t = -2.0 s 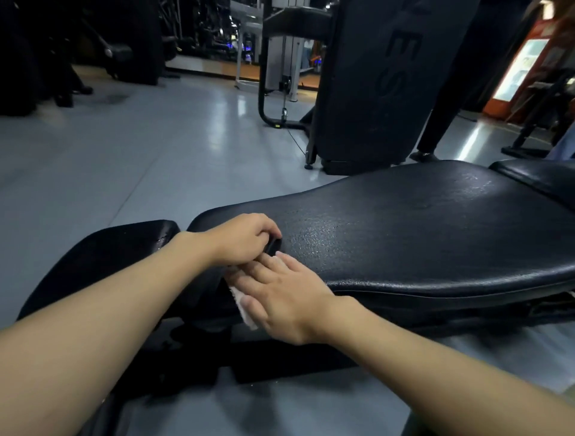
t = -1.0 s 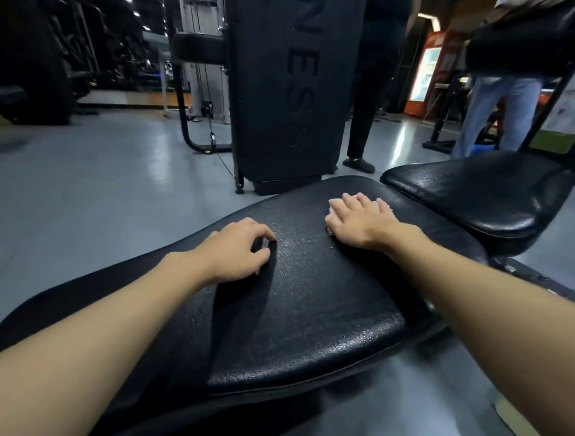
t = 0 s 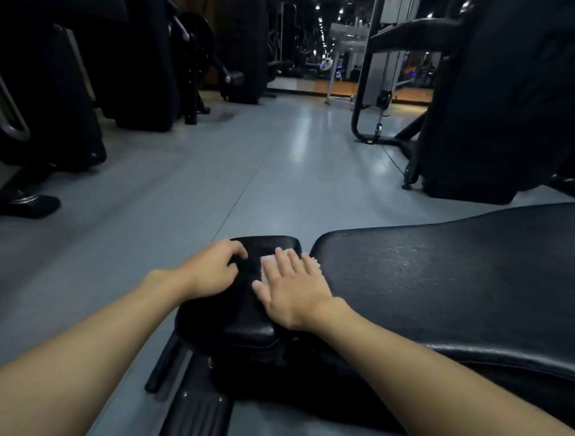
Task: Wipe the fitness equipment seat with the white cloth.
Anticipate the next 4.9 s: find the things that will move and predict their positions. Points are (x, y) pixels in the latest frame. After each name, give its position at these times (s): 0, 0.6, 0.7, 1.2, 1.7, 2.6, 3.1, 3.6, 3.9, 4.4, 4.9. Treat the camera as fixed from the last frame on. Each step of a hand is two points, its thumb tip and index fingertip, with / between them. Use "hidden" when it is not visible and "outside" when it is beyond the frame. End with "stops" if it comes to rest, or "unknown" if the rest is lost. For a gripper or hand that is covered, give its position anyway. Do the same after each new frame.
white cloth: (280, 267) (264, 257) (255, 273) (255, 257) (243, 264) (235, 258) (209, 290) (232, 256) (195, 319) (272, 253) (224, 256)
left hand: (227, 265)/(244, 258) (233, 282)/(241, 266) (232, 282)/(241, 266) (222, 281)/(236, 268) (210, 277)/(225, 266) (191, 270)/(203, 254) (188, 250)/(200, 260) (182, 247)/(193, 248) (190, 250)/(203, 265) (212, 281)/(212, 264) (212, 281)/(206, 267)
right hand: (261, 278)/(268, 257) (257, 268)/(256, 248) (249, 288)/(247, 263) (248, 267)/(247, 247) (236, 276)/(233, 257) (217, 267)/(216, 254) (205, 288)/(199, 269) (195, 276)/(192, 262) (193, 338)/(179, 314) (268, 251)/(269, 234) (213, 254)/(213, 244)

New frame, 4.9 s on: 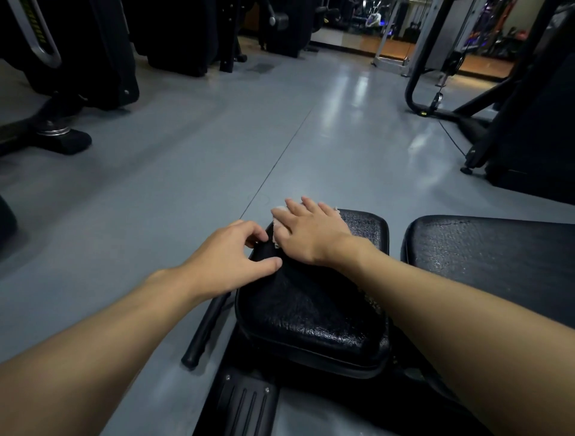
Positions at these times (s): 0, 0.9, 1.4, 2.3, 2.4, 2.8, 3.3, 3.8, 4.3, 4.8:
white cloth: (287, 227) (307, 231) (345, 248) (325, 275) (323, 288) (311, 309) (333, 230) (307, 221) (319, 284) (346, 276)
left hand: (280, 259)/(270, 239) (237, 265)/(253, 235) (250, 267)/(272, 250) (255, 257)/(275, 251) (255, 252)/(275, 251) (274, 242)/(278, 259) (270, 236)/(281, 253) (251, 219)/(250, 237) (268, 222)/(278, 236) (314, 226)/(313, 251)
right hand: (277, 223)/(273, 210) (268, 238)/(274, 221) (345, 255)/(337, 227) (319, 285)/(307, 251) (279, 300)/(268, 262) (305, 330)/(273, 296) (338, 234)/(325, 218) (274, 224)/(260, 214) (268, 305)/(235, 289) (364, 289)/(331, 270)

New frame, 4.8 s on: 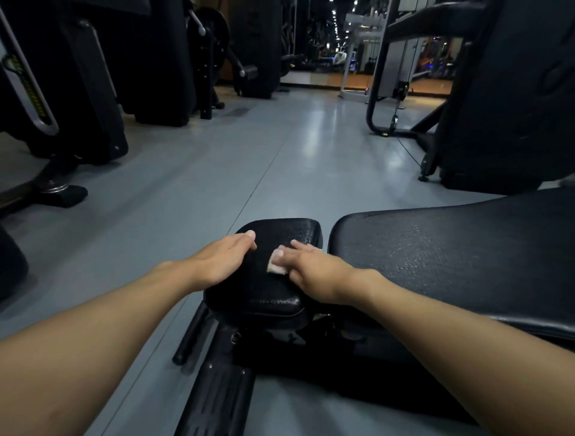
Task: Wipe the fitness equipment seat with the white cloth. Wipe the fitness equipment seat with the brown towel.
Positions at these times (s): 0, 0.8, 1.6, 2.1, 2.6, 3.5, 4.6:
white cloth: (279, 262) (408, 83) hidden hidden hidden hidden hidden
left hand: (251, 229)/(258, 249) (390, 60)/(395, 58) unknown
right hand: (293, 270)/(272, 261) (413, 55)/(399, 77) unknown

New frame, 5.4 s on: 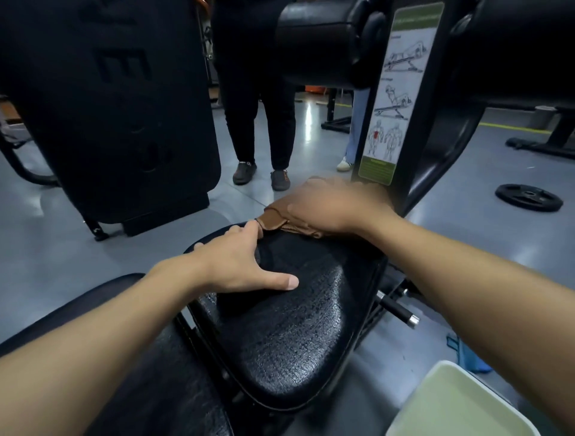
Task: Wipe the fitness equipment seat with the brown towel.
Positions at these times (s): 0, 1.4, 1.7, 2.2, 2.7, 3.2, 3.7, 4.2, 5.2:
brown towel: (305, 218) (330, 273) (289, 225) (311, 299) (256, 240) (296, 317) (245, 245) (300, 346) (260, 246)
left hand: (303, 282)/(265, 240) (245, 301)/(236, 248) (235, 309)/(230, 249) (213, 340)/(212, 257) (213, 335)/(201, 261) (212, 336)/(188, 260) (176, 354)/(176, 274) (184, 337)/(188, 270) (211, 331)/(172, 247)
right hand: (289, 206)/(294, 193) (298, 281)/(284, 242) (236, 230)/(238, 215) (277, 320)/(259, 273) (196, 251)/(200, 233) (253, 349)/(235, 291) (179, 266)/(185, 241) (253, 387)/(231, 326) (187, 271)/(201, 236)

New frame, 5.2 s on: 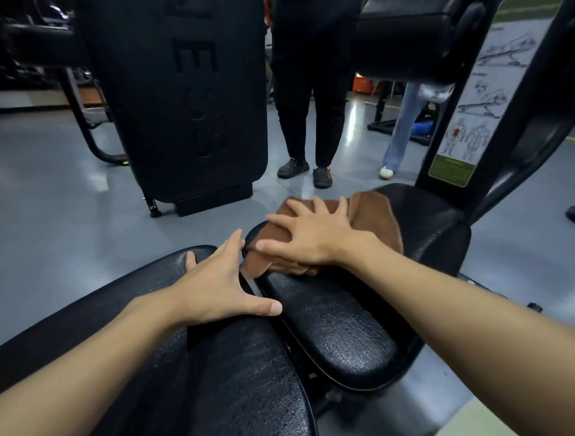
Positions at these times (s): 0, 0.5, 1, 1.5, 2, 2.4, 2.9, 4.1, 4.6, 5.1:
brown towel: (323, 234) (393, 208) (422, 243) (379, 321) (395, 212) (302, 284) (220, 287) (204, 295) outside (158, 364)
left hand: (285, 305)/(244, 224) (283, 307)/(261, 238) (281, 307)/(260, 238) (282, 311)/(259, 240) (276, 307)/(259, 246) (204, 299)/(211, 266) (105, 357)/(137, 297) (60, 427)/(101, 334) (56, 426)/(96, 338) outside/(62, 353)
right hand: (258, 248)/(267, 218) (346, 205)/(353, 190) (385, 235)/(379, 207) (336, 357)/(327, 283) (336, 205)/(349, 191) (233, 285)/(233, 266) (150, 297)/(163, 263) (133, 313)/(151, 274) outside/(114, 395) (63, 400)/(97, 330)

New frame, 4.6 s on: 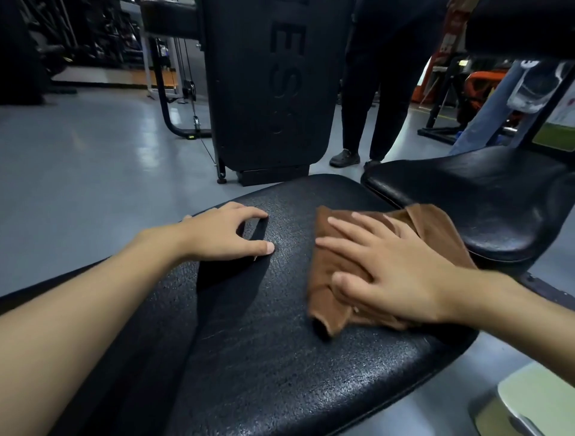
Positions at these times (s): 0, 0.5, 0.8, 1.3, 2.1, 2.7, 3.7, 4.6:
brown towel: (382, 267) (332, 229) (300, 203) (364, 342) (288, 262) (252, 239) (216, 270) (159, 348)
left hand: (279, 244)/(271, 214) (249, 251)/(246, 221) (246, 259)/(241, 223) (234, 272)/(233, 228) (189, 296)/(195, 248) (148, 310)/(167, 257) (91, 338)/(126, 276) (59, 353)/(102, 287)
right hand: (335, 275)/(313, 236) (274, 235)/(272, 208) (251, 208)/(256, 189) (310, 381)/(288, 296) (227, 280)/(229, 241) (191, 254)/(201, 224) (148, 295)/(158, 254) (70, 399)/(87, 325)

